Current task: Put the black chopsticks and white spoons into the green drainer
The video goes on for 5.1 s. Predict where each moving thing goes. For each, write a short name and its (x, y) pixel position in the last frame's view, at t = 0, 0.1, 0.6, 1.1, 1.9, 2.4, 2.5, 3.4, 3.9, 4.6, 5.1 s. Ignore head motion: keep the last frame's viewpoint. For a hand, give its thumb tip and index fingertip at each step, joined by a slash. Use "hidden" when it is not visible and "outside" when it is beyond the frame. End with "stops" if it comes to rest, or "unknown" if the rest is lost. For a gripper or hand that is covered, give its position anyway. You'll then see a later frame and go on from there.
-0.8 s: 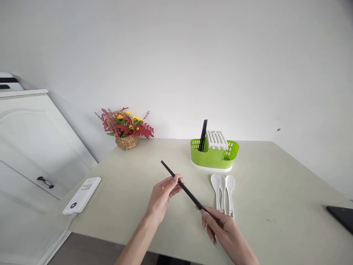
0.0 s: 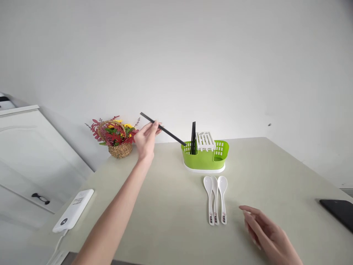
pair of black chopsticks: (163, 129) (173, 128) (188, 136) hidden hidden hidden hidden hidden hidden hidden hidden
white spoon: (223, 197) (223, 197) (223, 197) (223, 197) (211, 207) (168, 163) (168, 148) (193, 151) stops
white spoon: (215, 198) (215, 198) (215, 198) (215, 198) (215, 198) (215, 198) (215, 198) (215, 198) (218, 198) (193, 200) (165, 139)
left hand: (158, 121)/(158, 122) (172, 120)/(171, 121) (194, 133)/(190, 134) (169, 159)/(170, 164) (179, 197)/(182, 191) (159, 155)/(165, 156) (158, 142)/(162, 143) (192, 153)/(196, 149) (179, 173)/(179, 168) (191, 193)/(197, 195) (160, 138)/(160, 135)
right hand: (246, 214)/(240, 209) (249, 217)/(243, 212) (241, 215)/(238, 216) (235, 209)/(233, 210) (213, 218)/(224, 233) (228, 212)/(225, 202) (242, 204)/(239, 197) (246, 208)/(243, 207) (221, 200)/(225, 204) (201, 222)/(207, 234) (234, 203)/(233, 201)

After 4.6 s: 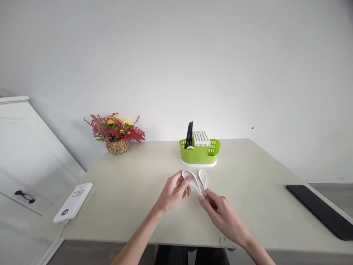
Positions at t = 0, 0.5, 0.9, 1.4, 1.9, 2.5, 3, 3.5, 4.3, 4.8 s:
white spoon: (194, 181) (168, 133) (180, 141) (183, 145) stops
white spoon: (204, 181) (204, 181) (204, 181) (204, 181) (204, 181) (198, 197) (178, 133) (180, 135) (180, 144) (179, 145)
left hand: (192, 176)/(195, 179) (165, 132)/(164, 130) (182, 142)/(183, 140) (183, 146)/(186, 145) (186, 168)/(183, 167) (204, 184)/(203, 175) (172, 119)/(171, 115) (177, 127)/(174, 122) (180, 139)/(184, 140) (165, 150)/(168, 154)
right hand: (199, 198)/(204, 208) (224, 188)/(223, 188) (223, 189)/(222, 190) (224, 189)/(223, 191) (225, 190)/(223, 192) (225, 191)/(223, 192) (224, 193)/(222, 194) stops

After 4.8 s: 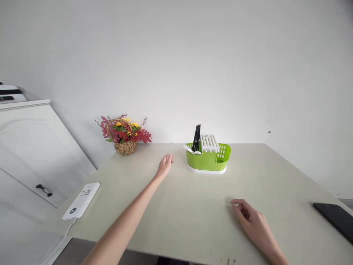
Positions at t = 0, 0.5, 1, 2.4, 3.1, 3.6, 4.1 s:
left hand: (171, 154)/(174, 158) (175, 182)/(178, 186) (179, 191)/(182, 198) (179, 193)/(182, 200) (181, 168)/(184, 172) (180, 167)/(182, 172) (180, 186)/(183, 192)
right hand: (234, 206)/(232, 207) (225, 175)/(226, 161) (221, 176)/(218, 161) (240, 174)/(250, 161) (201, 180)/(203, 169) (201, 181)/(202, 167) (202, 181)/(203, 170)

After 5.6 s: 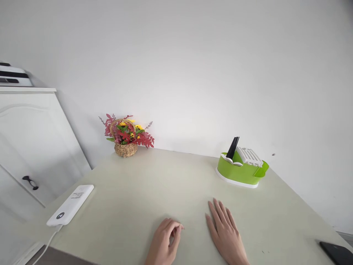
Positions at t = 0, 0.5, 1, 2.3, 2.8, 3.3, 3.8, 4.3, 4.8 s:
green drainer: (242, 169) (242, 169) (242, 169) (242, 169) (241, 170) (236, 179) (201, 186) (193, 187) (194, 187)
right hand: (208, 218)/(209, 201) (207, 218)/(209, 201) (207, 218)/(209, 199) (218, 213)/(225, 196) (245, 184)/(257, 176) (236, 198)/(240, 186) (209, 208)/(208, 196) (213, 214)/(211, 199) (227, 222)/(233, 207)

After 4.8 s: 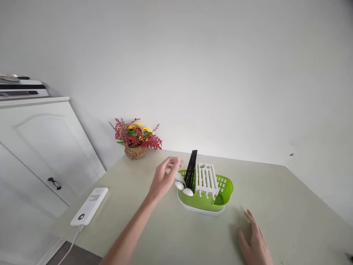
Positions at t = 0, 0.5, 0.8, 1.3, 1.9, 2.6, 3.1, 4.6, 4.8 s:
bundle of black chopsticks: (190, 170) (190, 170) (176, 144) (144, 175) (130, 207) (142, 216) stops
white spoon: (188, 191) (188, 191) (188, 191) (188, 191) (188, 191) (188, 191) (188, 191) (191, 179) (177, 157)
white spoon: (179, 185) (179, 185) (179, 185) (179, 185) (179, 185) (179, 185) (179, 185) (185, 178) (173, 160)
white spoon: (179, 177) (179, 177) (179, 177) (179, 177) (179, 177) (179, 177) hidden (188, 180) (176, 159)
left hand: (180, 161)/(182, 167) (199, 150)/(198, 157) (162, 123)/(166, 127) (141, 149)/(142, 151) (153, 178)/(151, 177) (158, 172)/(157, 167) (194, 188)/(191, 180) (191, 174)/(187, 175) (173, 149)/(170, 155)
right hand: (241, 227)/(246, 212) (237, 226)/(238, 211) (238, 226)/(239, 213) (237, 229)/(238, 215) (237, 230)/(237, 218) (241, 232)/(239, 221) (243, 231)/(238, 220) (241, 230)/(235, 223) (241, 231)/(236, 223)

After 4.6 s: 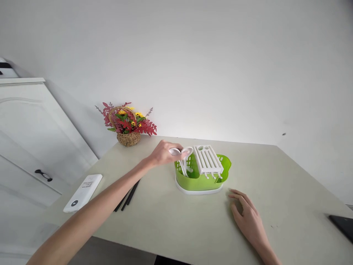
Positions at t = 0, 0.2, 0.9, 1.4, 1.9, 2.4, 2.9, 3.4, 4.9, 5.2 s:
green drainer: (202, 172) (202, 172) (202, 172) (202, 172) (202, 172) (202, 172) (202, 172) (202, 172) (162, 148) (160, 149)
white spoon: (185, 158) (171, 137) (150, 179) (152, 182) (154, 183) (164, 179) (166, 183) (157, 177) (158, 187) (158, 187)
white spoon: (180, 158) (166, 141) (145, 182) (146, 186) (145, 191) (146, 195) (147, 186) stops
white spoon: (183, 159) (170, 139) (148, 180) (149, 183) (149, 184) (151, 180) (156, 173) (154, 176) stops
left hand: (186, 153)/(182, 155) (165, 128)/(162, 136) (154, 172)/(146, 176) (154, 176)/(148, 176) (157, 172)/(149, 175) (161, 167)/(152, 170) (162, 168)/(154, 166) (176, 189)/(177, 186) (161, 140)/(161, 134) (157, 142)/(157, 135)

